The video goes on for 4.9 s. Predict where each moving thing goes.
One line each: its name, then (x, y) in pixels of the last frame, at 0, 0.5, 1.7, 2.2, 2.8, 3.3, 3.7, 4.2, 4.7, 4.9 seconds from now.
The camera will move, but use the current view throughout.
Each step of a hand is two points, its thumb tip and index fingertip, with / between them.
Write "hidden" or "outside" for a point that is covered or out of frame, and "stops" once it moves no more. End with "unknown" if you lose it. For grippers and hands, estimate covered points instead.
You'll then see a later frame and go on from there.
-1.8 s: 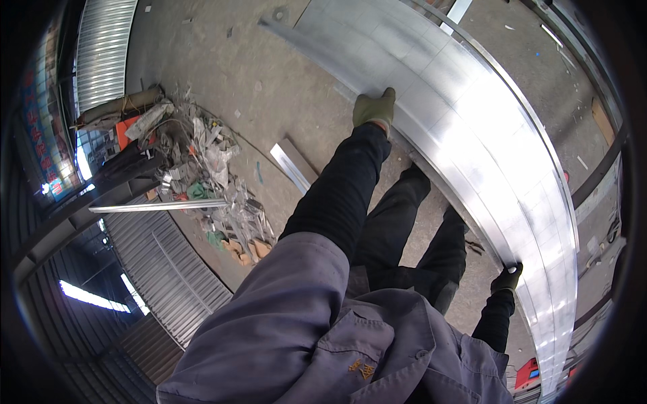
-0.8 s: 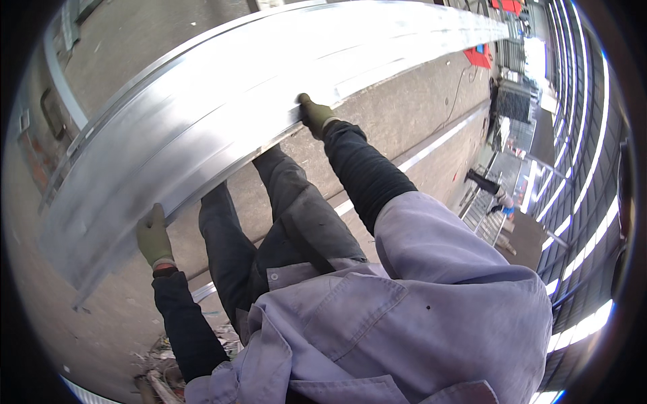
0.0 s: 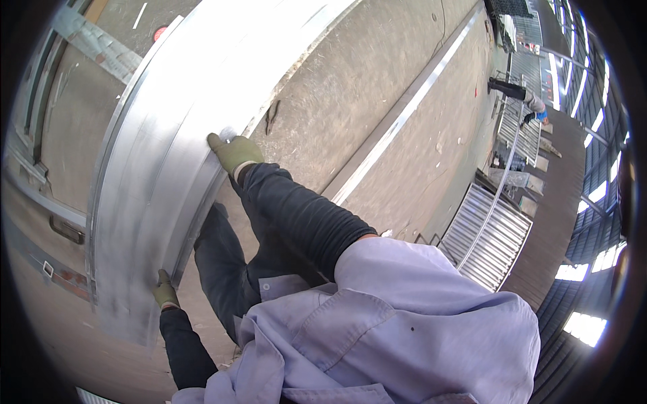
long metal straightedge bar: (190, 220) (187, 221) (173, 254) (175, 238) (170, 245) (171, 246) (172, 245) (168, 241) stops
small marking scribe: hidden hidden (135, 255) (144, 333) stops
left hand: (162, 266)/(160, 277) (161, 267)/(163, 282) (168, 240)/(176, 252) (169, 214)/(173, 211) (166, 224)/(170, 220) (170, 222)/(175, 218) stops
right hand: (213, 135)/(232, 145) (215, 136)/(233, 149) (127, 258)/(132, 253) (142, 333)/(141, 329) (142, 335)/(140, 332) stops

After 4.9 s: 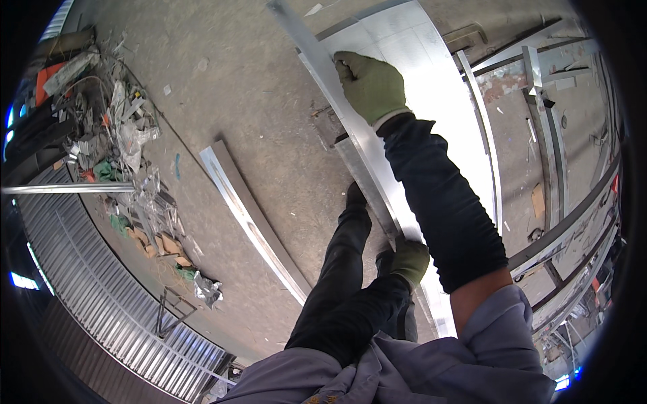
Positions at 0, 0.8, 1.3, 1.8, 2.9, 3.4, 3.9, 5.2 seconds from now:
long metal straightedge bar: (389, 194) (390, 193) (389, 193) (394, 197) (376, 190) (377, 194) (381, 199) (388, 212)
small marking scribe: (339, 63) (359, 90) (370, 112) (380, 134) hidden hidden hidden hidden
left hand: (418, 250)/(416, 252) (415, 252)/(412, 251) (417, 251)/(413, 251) (418, 248)/(413, 249) (410, 232)/(405, 219) (406, 224)/(404, 215) (402, 225)/(405, 220) (402, 242)/(391, 228)
right hand: (339, 63)/(339, 56) (361, 90)/(367, 93) (341, 55)/(345, 54) (385, 138)/(386, 135) (400, 181)/(398, 179) (414, 215)/(413, 213) (418, 222)/(418, 222) (425, 250)/(425, 249)

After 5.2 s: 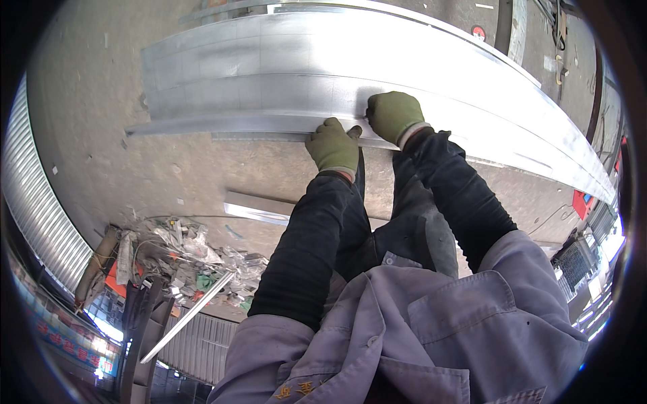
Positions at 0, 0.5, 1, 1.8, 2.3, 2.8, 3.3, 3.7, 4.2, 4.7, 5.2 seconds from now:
long metal straightedge bar: (311, 124) (309, 125) (308, 126) (350, 130) (354, 127) (346, 129) (360, 129) (359, 128) (367, 132) (369, 130) (363, 132)
small marking scribe: hidden hidden hidden hidden hidden hidden (444, 131) (459, 135) (492, 144) (516, 152) (530, 159)
left hand: (356, 129)/(332, 130) (348, 131)/(331, 130) (347, 130)/(331, 131) (345, 129)/(323, 133) (342, 127)/(319, 133) (340, 127)/(318, 134) (335, 126)/(310, 133) (328, 126)/(303, 132) (311, 124)/(289, 132) (300, 124)/(279, 133) (291, 123)/(272, 134)
right hand: (370, 113)/(376, 113) (352, 121)/(353, 116) (358, 120)/(357, 115) (389, 124)/(387, 123) (453, 132)/(455, 131) (373, 120)/(369, 118) (452, 133)/(452, 130) (463, 139)/(465, 134) (492, 145)/(493, 144) (518, 154)/(520, 154) (533, 161)/(534, 161)

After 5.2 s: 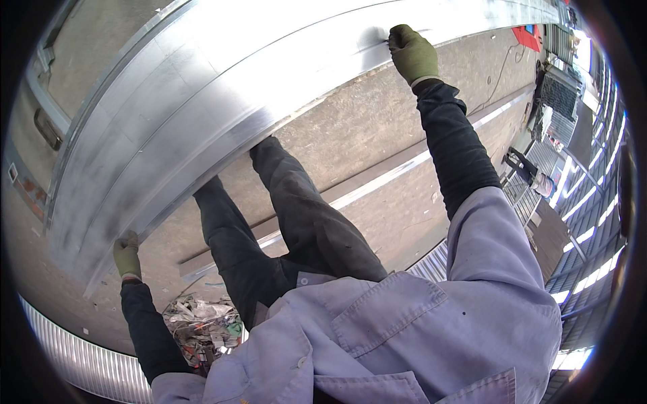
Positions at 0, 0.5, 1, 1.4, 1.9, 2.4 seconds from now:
long metal straightedge bar: (192, 172) (194, 170) (194, 168) (194, 165) (188, 165) (212, 183)
small marking scribe: (385, 41) (395, 38) (374, 63) (352, 89) (320, 132) hidden
left hand: (132, 230)/(130, 247) (130, 231)/(129, 247) (130, 232)/(129, 247) (130, 228)/(128, 244) (138, 225)/(125, 225) (161, 252)/(143, 240)
right hand: (392, 40)/(393, 38) (402, 36)/(404, 33) (319, 75)/(319, 67) (248, 152)/(249, 142) (330, 133)/(329, 125) (339, 258)/(341, 255)

